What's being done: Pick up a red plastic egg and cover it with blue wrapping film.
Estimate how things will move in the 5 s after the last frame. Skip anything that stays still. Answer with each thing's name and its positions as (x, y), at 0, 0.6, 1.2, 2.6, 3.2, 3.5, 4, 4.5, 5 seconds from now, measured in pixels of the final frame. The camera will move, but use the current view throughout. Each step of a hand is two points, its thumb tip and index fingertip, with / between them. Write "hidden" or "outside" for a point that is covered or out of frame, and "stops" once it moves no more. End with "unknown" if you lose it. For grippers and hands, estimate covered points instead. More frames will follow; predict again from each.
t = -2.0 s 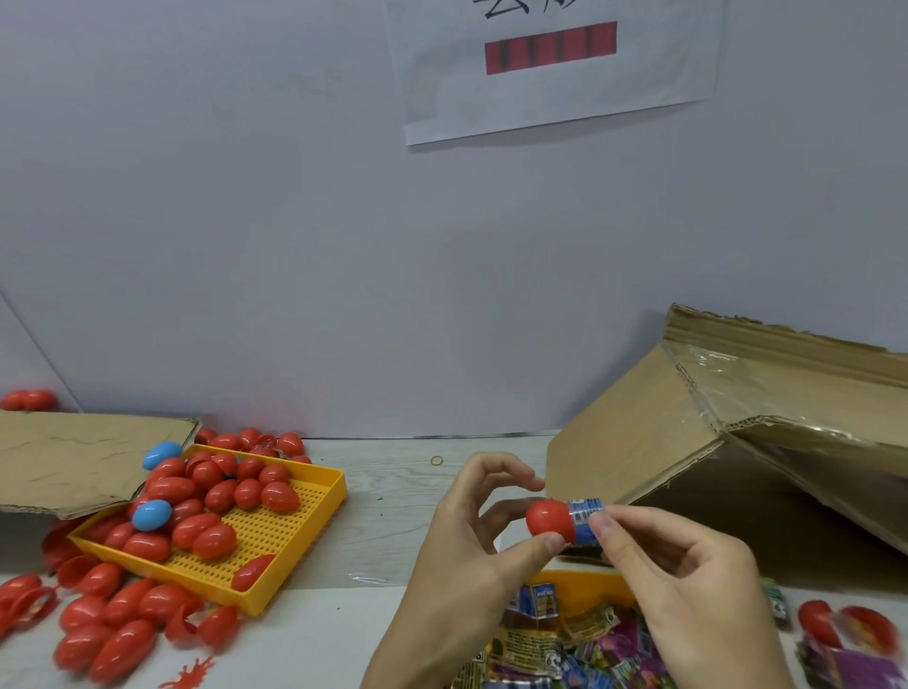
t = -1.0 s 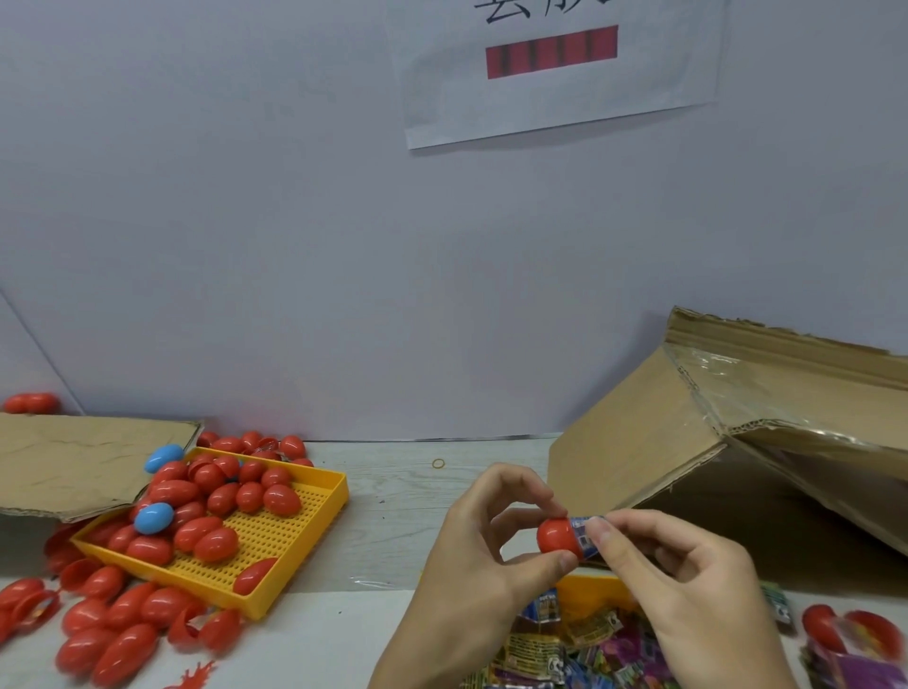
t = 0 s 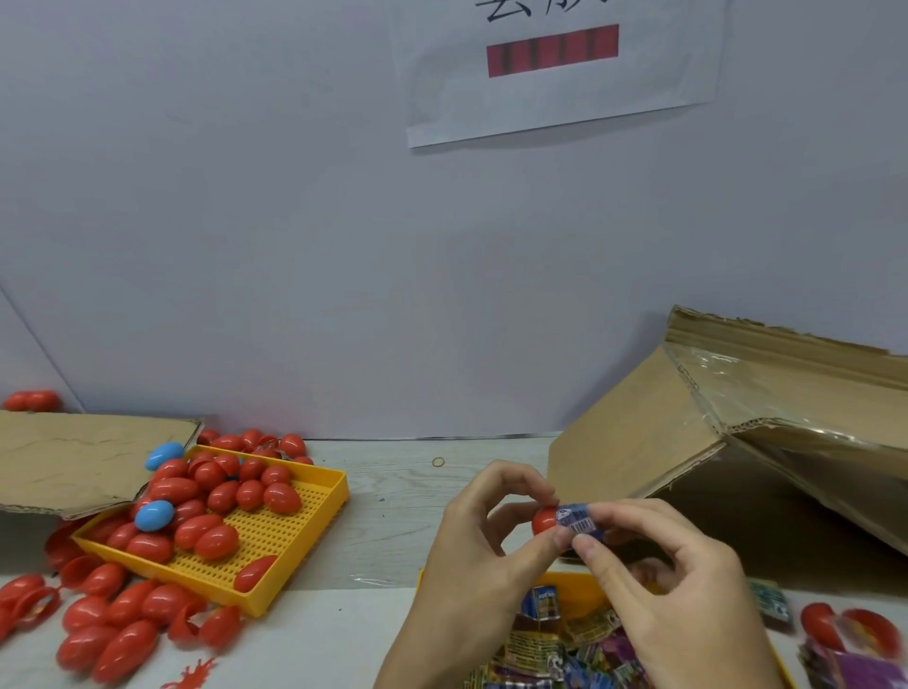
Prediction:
red plastic egg: (555, 523) (567, 525) (565, 529) (566, 530) (562, 532) (558, 538) (555, 538) (568, 532) (579, 531)
blue wrapping film sleeve: (577, 521) (588, 522) (582, 520) (577, 520) (571, 523) (565, 531) (560, 533) (568, 528) (579, 530)
left hand: (574, 528)/(558, 501) (581, 530)/(580, 501) (607, 543)/(585, 511) (599, 535)/(593, 515) (597, 536)/(599, 532) (588, 545)/(587, 541) (595, 543)/(591, 526) (583, 521)/(589, 518) (569, 492)/(600, 499)
right hand: (567, 553)/(570, 527) (554, 593)/(577, 524) (555, 601)/(569, 528) (552, 610)/(559, 528) (552, 614)/(555, 527) (549, 615)/(551, 528) (551, 618)/(547, 536) (557, 605)/(550, 523) (552, 604)/(558, 520)

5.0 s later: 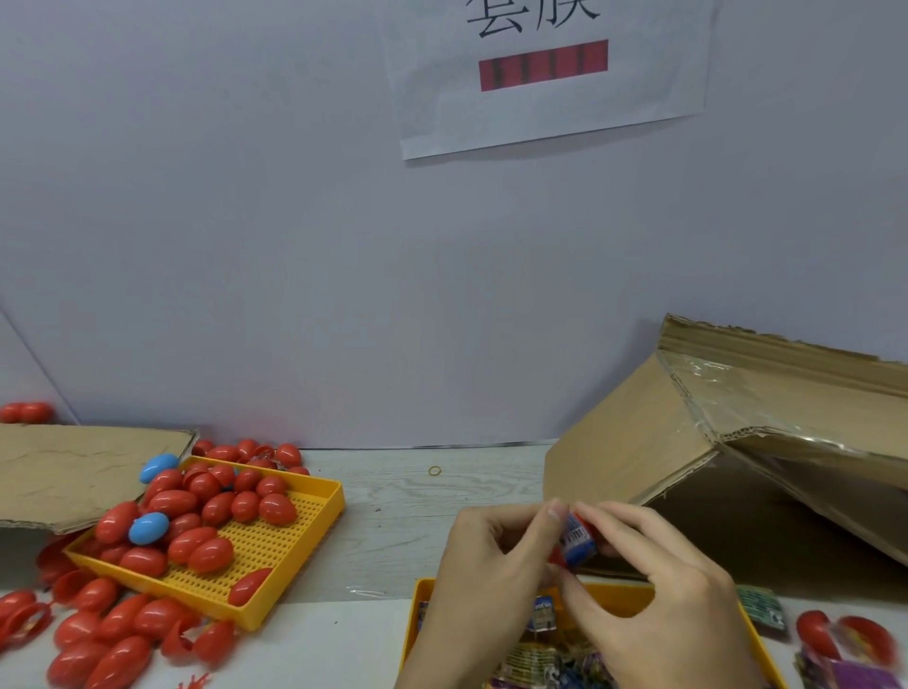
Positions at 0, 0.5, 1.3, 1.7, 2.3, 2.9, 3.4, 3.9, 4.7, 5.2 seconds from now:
red plastic egg: (575, 541) (582, 534) (576, 529) (580, 535) (579, 528) (552, 447) (691, 396) (775, 366) hidden hidden
blue wrapping film sleeve: (575, 540) (582, 532) (570, 529) (580, 533) (579, 526) (552, 441) (692, 394) (777, 366) hidden hidden
red plastic egg: (277, 509) (277, 509) (277, 509) (277, 509) (277, 509) (277, 509) (277, 509) (277, 509) (279, 507) (334, 450)
left hand: (564, 501)/(594, 509) (576, 514)/(594, 500) (589, 516)/(600, 527) (574, 504)/(604, 530) (566, 500)/(611, 535) (569, 426)/(555, 440) unknown
right hand: (548, 615)/(553, 530) (552, 600)/(562, 516) (552, 599)/(556, 516) (559, 590)/(554, 509) (564, 570)/(566, 499) (579, 531)/(576, 485) unknown

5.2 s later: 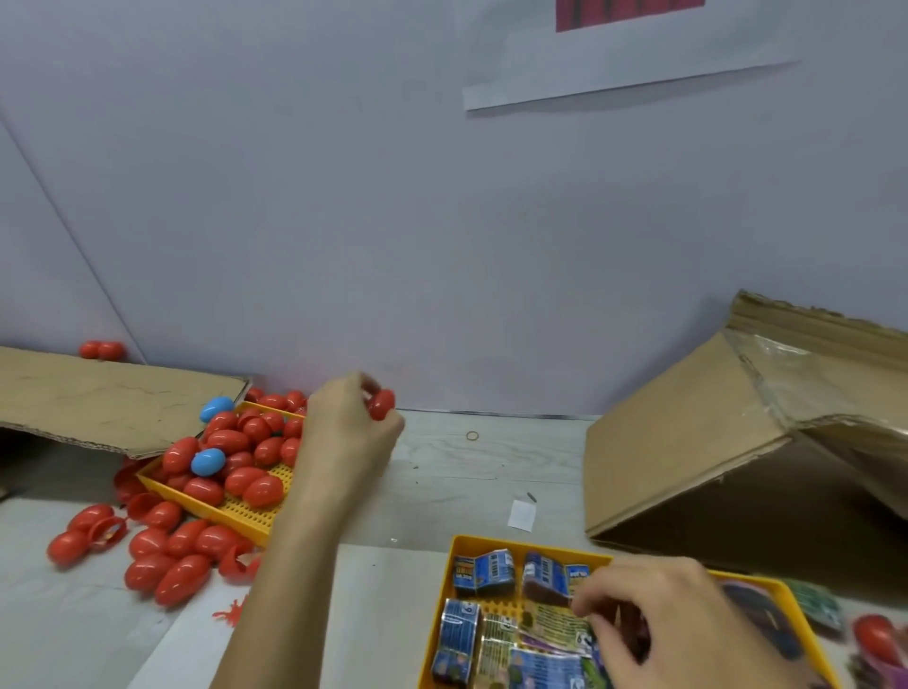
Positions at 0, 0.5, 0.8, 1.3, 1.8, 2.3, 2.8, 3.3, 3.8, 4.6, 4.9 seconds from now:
red plastic egg: (380, 405) (532, 478) (507, 481) (516, 486) (539, 528) (535, 522) (544, 517) (541, 522) (545, 523) (538, 521) (534, 520)
blue wrapping film sleeve: hidden (613, 662) (604, 660) (601, 580) (616, 544) (609, 547) (612, 519) (628, 513) (623, 525) (612, 521) (605, 527)
left hand: (387, 402)/(384, 396) (542, 464)/(547, 453) (512, 465)/(510, 448) (518, 472)/(532, 456) (607, 518)/(606, 544) (608, 510)/(602, 545) (622, 491)/(622, 523) (613, 492)/(618, 522) (612, 511)/(616, 527) (599, 503)/(611, 519) (593, 504)/(604, 518)
right hand: (557, 614)/(556, 620) (577, 652)/(567, 620) (575, 633)/(563, 622) (613, 571)/(593, 541) (625, 536)/(623, 489) (620, 541)/(609, 494) (631, 522)/(606, 502) (653, 505)/(629, 490) (651, 511)/(627, 477) (634, 511)/(612, 476) (652, 546)/(603, 492)

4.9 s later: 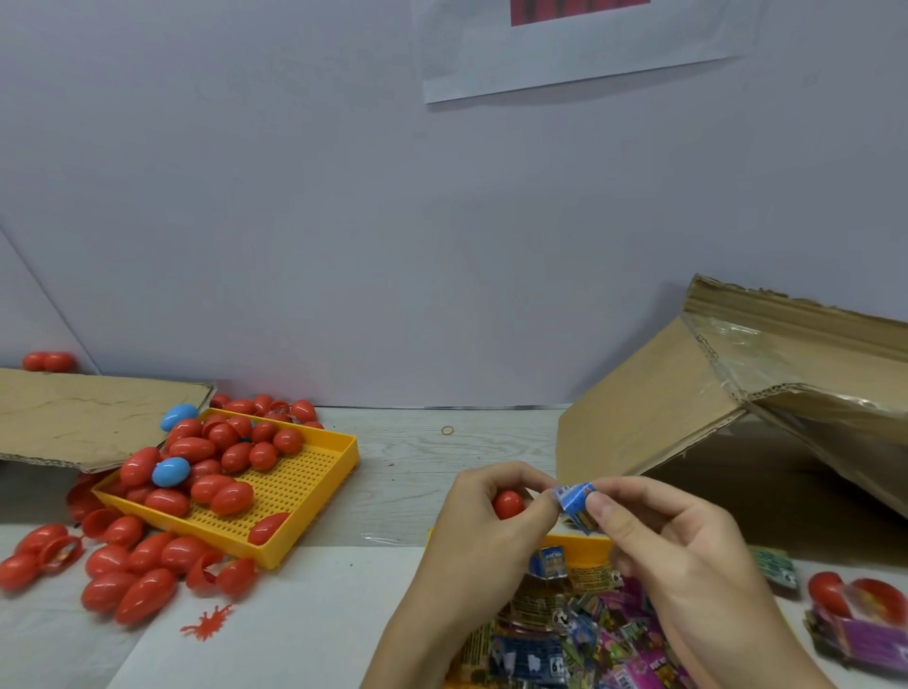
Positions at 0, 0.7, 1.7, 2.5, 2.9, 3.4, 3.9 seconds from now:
red plastic egg: (508, 504) (515, 508) (519, 487) (558, 477) (568, 488) (567, 492) (556, 483)
blue wrapping film sleeve: (576, 506) (580, 510) (607, 481) (612, 477) (604, 479) (590, 487) (575, 481)
left hand: (565, 485)/(575, 497) (569, 502)/(582, 479) (535, 490)/(552, 462) (571, 482)/(561, 458) (564, 472)/(581, 470) (565, 483)/(582, 464) (574, 488)/(571, 462)
right hand: (619, 516)/(573, 472) (593, 494)/(570, 485) (630, 479)/(612, 460) (628, 473)/(617, 462) (623, 482)/(605, 462) (598, 500)/(593, 480) (587, 509)/(582, 489)

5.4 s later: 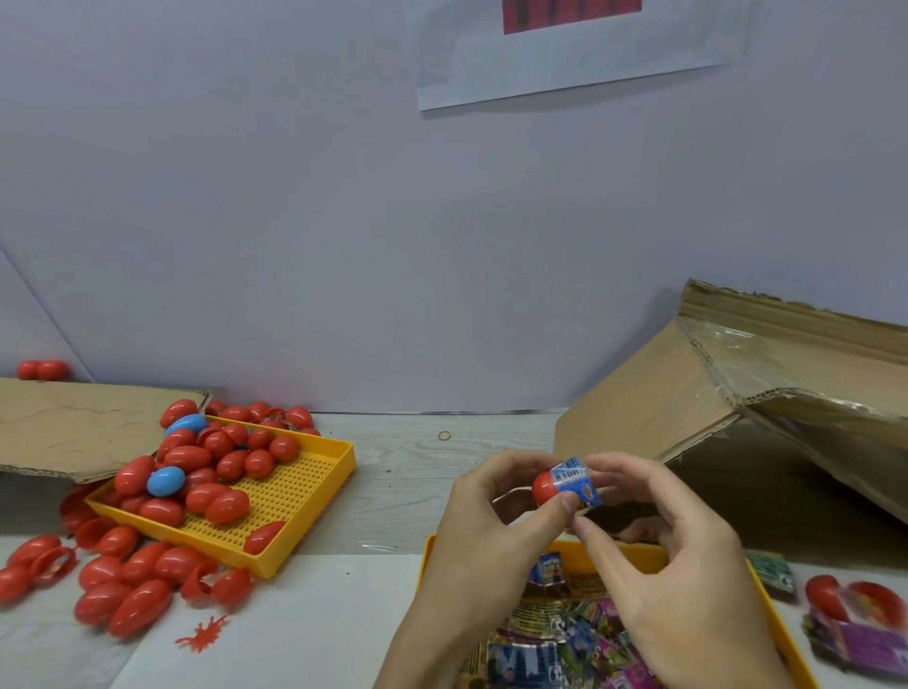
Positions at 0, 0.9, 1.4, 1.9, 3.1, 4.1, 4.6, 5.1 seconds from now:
red plastic egg: (556, 487) (571, 494) (569, 500) (579, 491) (583, 495) (592, 490) (578, 484) (580, 482)
blue wrapping film sleeve: (575, 484) (586, 486) (578, 494) (582, 486) (586, 490) (596, 488) (586, 476) (583, 475)
left hand: (575, 496)/(571, 466) (604, 493)/(594, 472) (590, 499)/(589, 486) (582, 465)/(605, 487) (574, 462)/(611, 528) (590, 468)/(616, 469) (608, 475)/(598, 449) (614, 478)/(600, 453)
right hand: (562, 535)/(573, 474) (560, 541)/(584, 456) (566, 548)/(581, 457) (561, 543)/(586, 453) (558, 538)/(580, 453) (567, 540)/(580, 461) (569, 539)/(583, 459) (573, 543)/(581, 471)

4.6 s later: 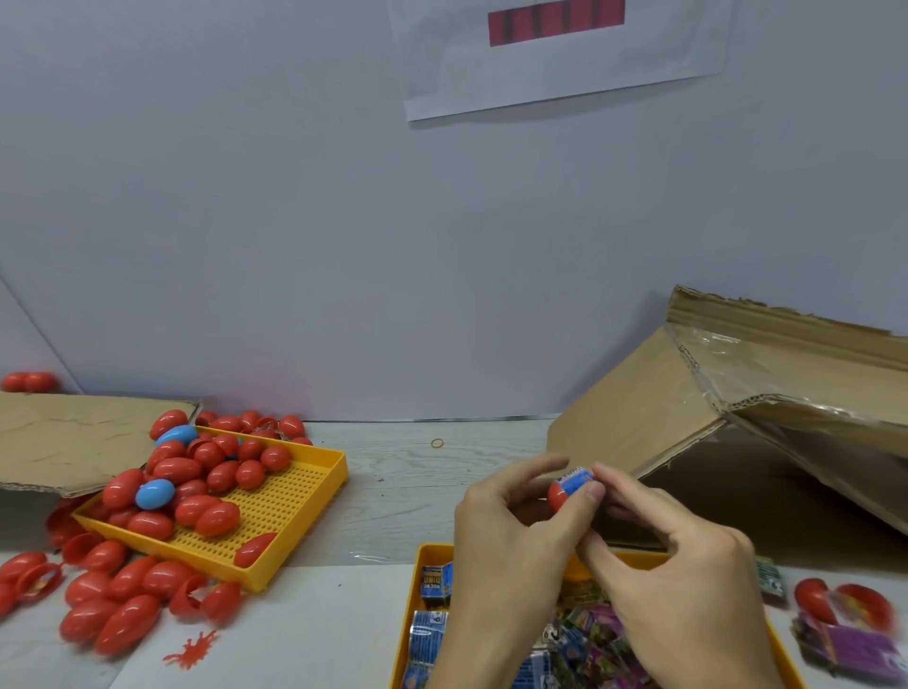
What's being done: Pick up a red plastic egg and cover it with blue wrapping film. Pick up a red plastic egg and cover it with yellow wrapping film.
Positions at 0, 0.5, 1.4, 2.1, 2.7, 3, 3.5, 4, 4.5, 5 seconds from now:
red plastic egg: (567, 492) (570, 489) (527, 467) (620, 374) hidden hidden hidden hidden hidden hidden
blue wrapping film sleeve: (576, 483) (573, 482) (527, 464) (614, 362) hidden hidden hidden hidden hidden hidden
red plastic egg: (254, 550) (254, 550) (254, 550) (254, 550) (254, 550) (280, 523) (328, 475) (382, 422) (487, 471) (465, 458)
left hand: (597, 482)/(587, 456) (603, 486)/(589, 460) (513, 452)/(553, 468) (636, 347)/(598, 355) (630, 326)/(615, 324) (320, 458)/(323, 453) (264, 532)/(273, 524) (367, 405)/(400, 391) (478, 457)/(506, 438) (462, 434)/(504, 435)
right hand: (560, 547)/(573, 467) (563, 550)/(571, 478) (590, 507)/(594, 439) (593, 501)/(579, 461) (587, 550)/(568, 529) (590, 516)/(566, 492) (586, 506)/(566, 473) (584, 520)/(563, 489) stops

